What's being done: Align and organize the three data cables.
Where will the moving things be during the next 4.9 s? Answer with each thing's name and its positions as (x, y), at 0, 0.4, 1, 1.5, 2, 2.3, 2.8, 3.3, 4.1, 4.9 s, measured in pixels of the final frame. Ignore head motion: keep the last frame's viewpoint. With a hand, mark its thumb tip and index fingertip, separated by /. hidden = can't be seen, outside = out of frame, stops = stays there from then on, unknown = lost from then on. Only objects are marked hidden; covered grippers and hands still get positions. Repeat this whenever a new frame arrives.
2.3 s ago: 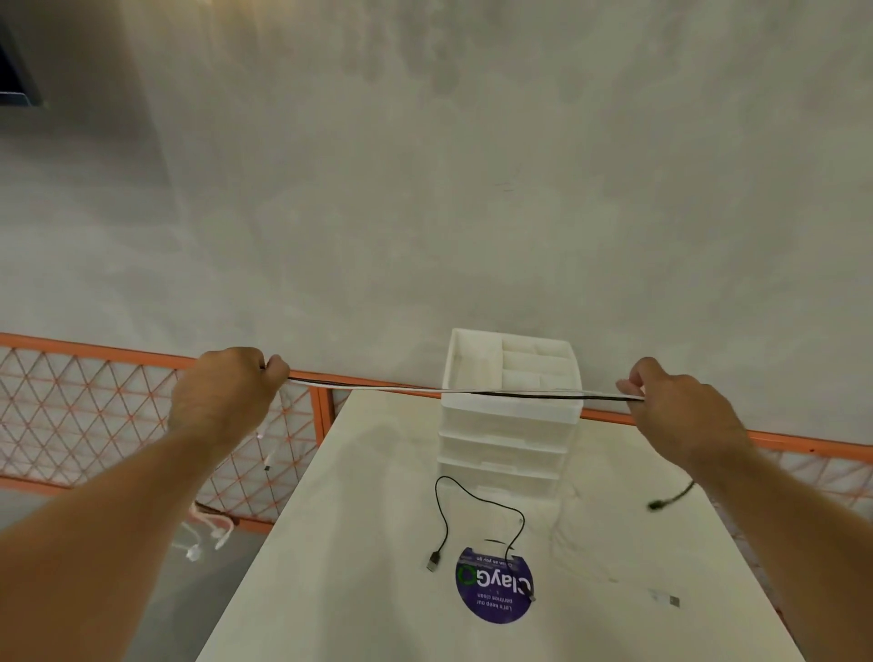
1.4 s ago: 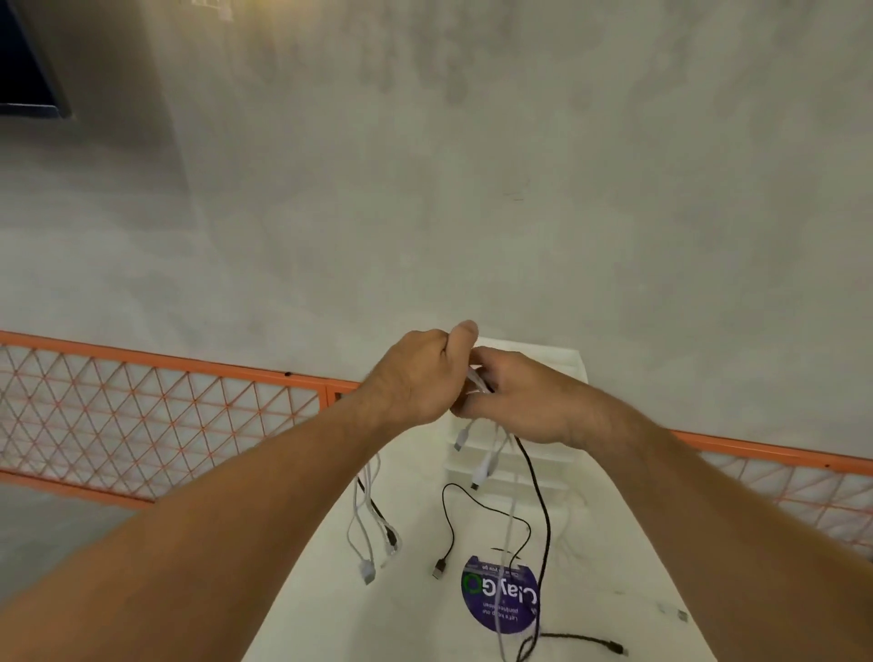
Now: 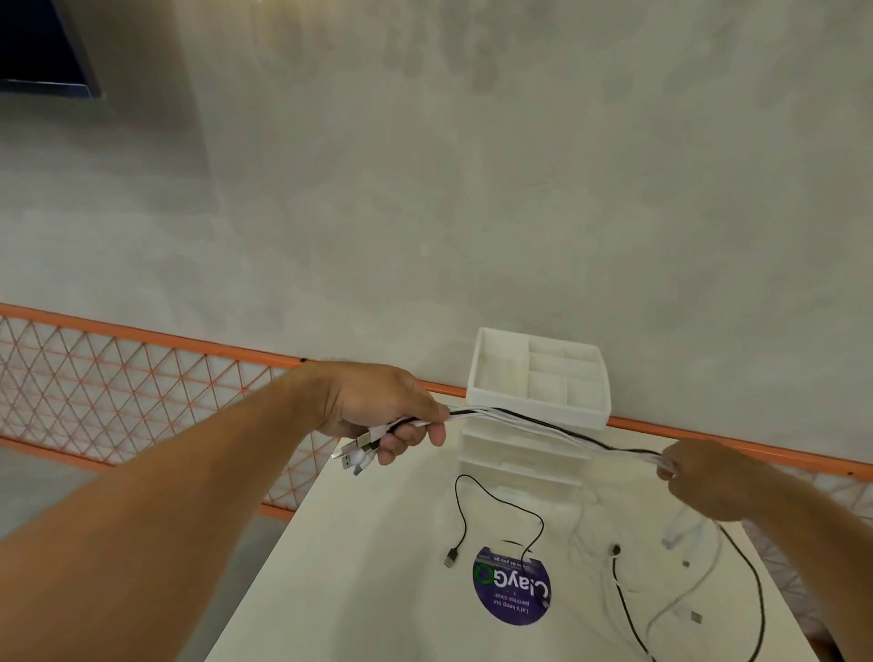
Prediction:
bundle of white and black cables: (546, 427) (505, 453) (490, 448) (469, 429) (477, 427) (492, 413) (502, 429) (502, 441) (495, 460) (474, 431)
left hand: (449, 413)/(436, 444) (484, 442)/(472, 472) (443, 445)/(444, 474) (434, 424)/(435, 450) (436, 444)/(445, 468) (453, 438)/(471, 460) (452, 441)/(460, 465) (428, 442)/(448, 465) (455, 434)/(452, 459) (445, 427)/(410, 434)
right hand: (674, 476)/(673, 488) (487, 492)/(480, 439) (510, 451)/(523, 472) (491, 431)/(503, 456) (495, 421)/(511, 451) (518, 409)/(507, 420) (547, 425)/(549, 445) (571, 434)/(560, 462) (518, 510)/(508, 465) (501, 430)/(513, 444)

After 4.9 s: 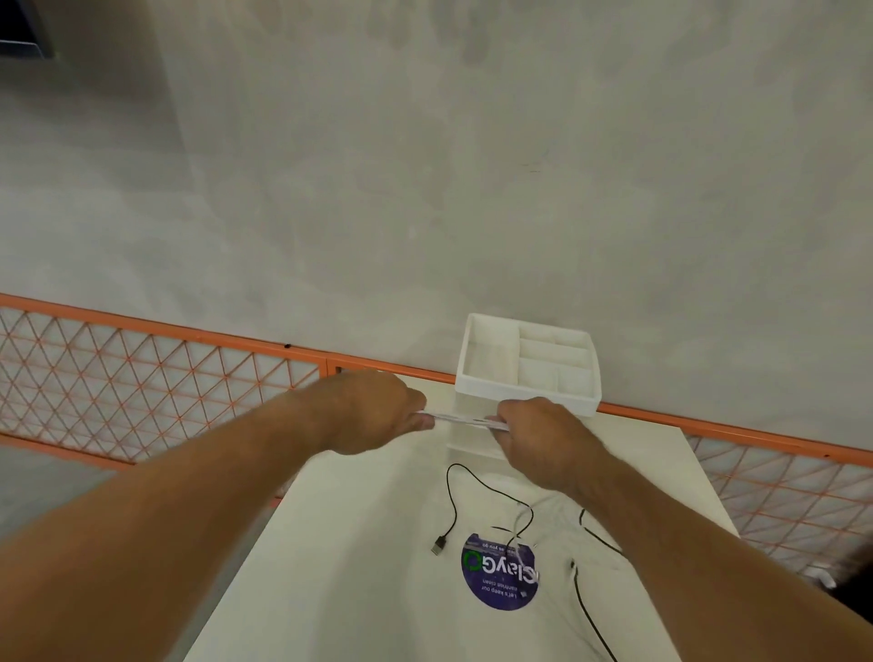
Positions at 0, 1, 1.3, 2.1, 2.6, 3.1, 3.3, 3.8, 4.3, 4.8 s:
bundle of white and black cables: (464, 420) (439, 495) (454, 511) (712, 382) (591, 474) (469, 586) (437, 614) outside outside outside
left hand: (434, 416)/(398, 424) (303, 480)/(284, 496) (322, 496)/(299, 512) (505, 357)/(468, 362) (427, 429)/(400, 423) (332, 536)/(313, 539) (301, 569)/(285, 566) (284, 625)/(270, 597) (285, 636)/(273, 610) (354, 588)/(342, 575)
right hand: (491, 419)/(503, 433) (560, 494)/(591, 521) (575, 506)/(609, 538) outside (731, 477)/(740, 480) (576, 592)/(606, 614) (536, 612)/(559, 628) outside/(510, 657) outside/(503, 655) (489, 623)/(503, 601)

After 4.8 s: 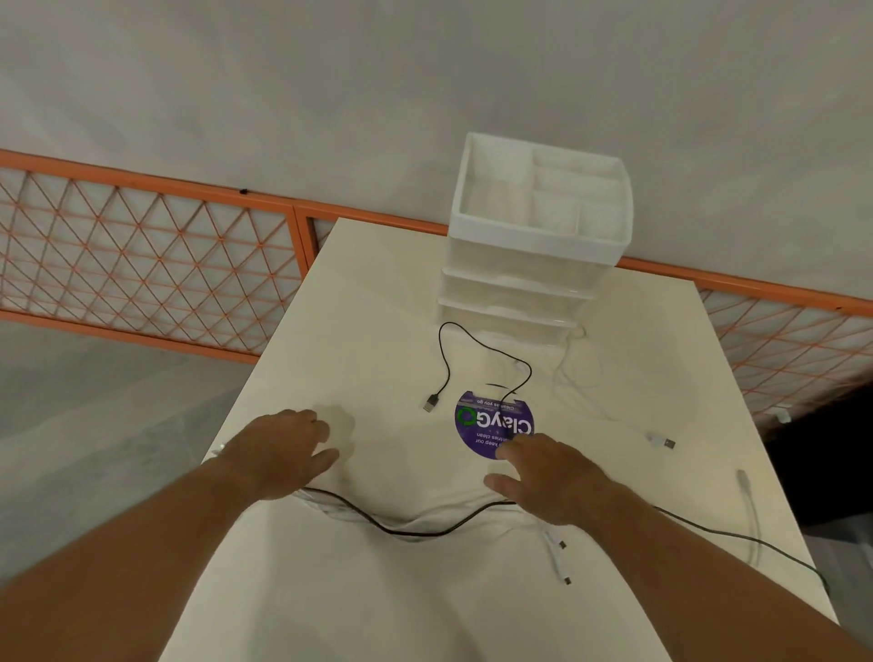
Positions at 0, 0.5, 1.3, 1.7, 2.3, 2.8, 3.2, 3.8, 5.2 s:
short black USB cable: (475, 340) (477, 338) (483, 346) (493, 274) (550, 147) (509, 116) (537, 168) (593, 155) (583, 148)
left hand: (342, 446)/(329, 432) (449, 389)/(428, 389) (472, 338)/(469, 359) (497, 251)/(486, 273) (548, 98)/(516, 136) (323, 58)/(296, 110) (537, 49)/(549, 78) (524, 99)/(488, 151) (528, 99)/(471, 154)
right hand: (485, 474)/(498, 452) (505, 431)/(512, 430) (500, 353)/(502, 322) (520, 266)/(533, 301) (622, 105)/(659, 180) (747, 83)/(752, 160) (623, 74)/(654, 129) (728, 135)/(722, 173) (709, 127)/(695, 167)

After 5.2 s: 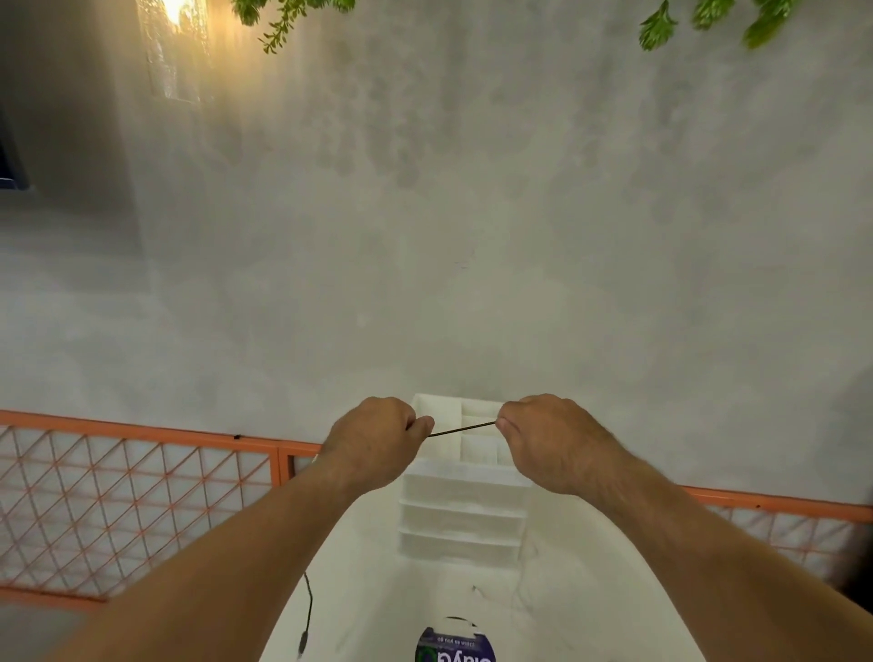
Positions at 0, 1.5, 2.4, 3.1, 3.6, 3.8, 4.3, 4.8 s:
short black USB cable: (462, 429) (428, 437) (392, 612) outside outside stops
left hand: (424, 411)/(393, 444) (419, 409)/(386, 446) (265, 624)/(258, 637) outside outside outside (471, 599)/(460, 608) (507, 601)/(505, 612)
right hand: (515, 423)/(517, 442) (441, 432)/(437, 466) (474, 589)/(494, 626) outside outside outside (577, 657)/outside (544, 626)/(545, 622)

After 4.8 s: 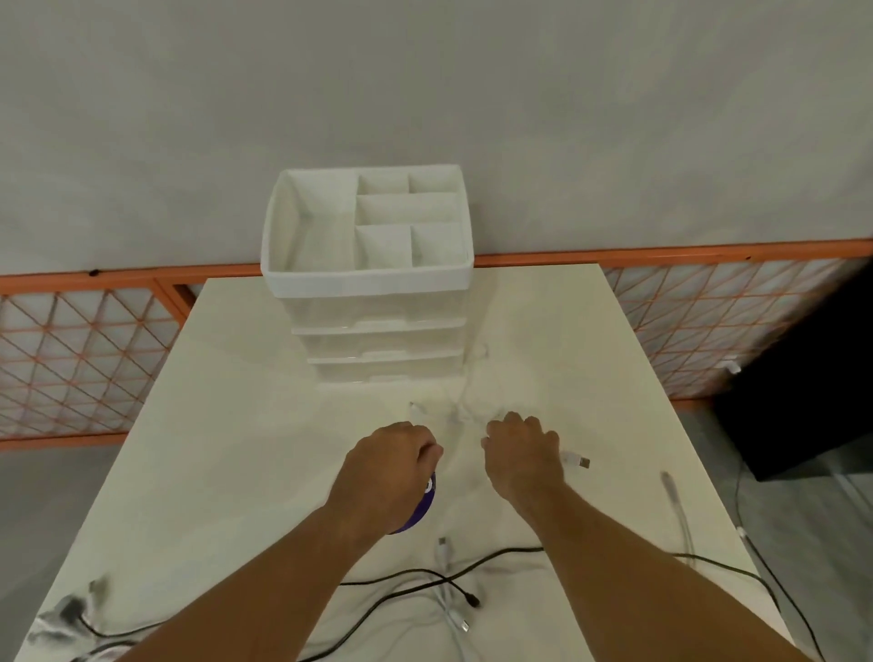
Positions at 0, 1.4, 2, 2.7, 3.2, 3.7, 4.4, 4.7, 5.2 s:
thin white USB cable: (467, 407) (389, 320) (272, 180) (188, 134) (216, 56) (225, 122) (131, 123) (168, 114) (48, 219)
left hand: (434, 433)/(435, 440) (338, 316)/(361, 366) (230, 144)/(150, 213) outside outside (187, 87)/(150, 197) outside outside outside/(92, 137)
right hand: (489, 434)/(492, 426) (434, 312)/(462, 347) (325, 139)/(409, 241) (625, 64)/(659, 173) outside/(394, 77) (289, 93)/(400, 186) (519, 53)/(591, 156) (577, 34)/(616, 135) outside

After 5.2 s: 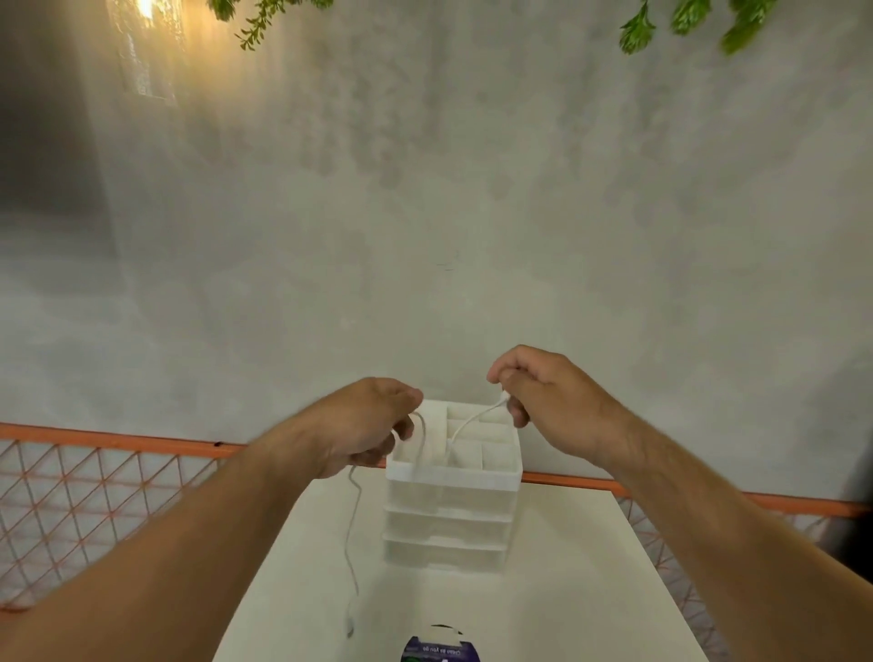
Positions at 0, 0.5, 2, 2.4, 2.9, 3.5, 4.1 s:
thin white USB cable: (423, 434) (459, 439) (471, 362) (487, 368) (476, 371) (489, 385) (434, 393)
left hand: (416, 391)/(425, 407) (474, 379)/(474, 411) (444, 343)/(429, 368) (418, 349)/(400, 375) (468, 359)/(448, 393) (439, 374)/(412, 410) (409, 370)/(381, 403)
right hand: (509, 369)/(486, 381) (498, 365)/(491, 364) (497, 360)/(509, 396) (563, 376)/(573, 411) (487, 370)/(464, 382) (543, 374)/(562, 412) (578, 398)/(575, 392)

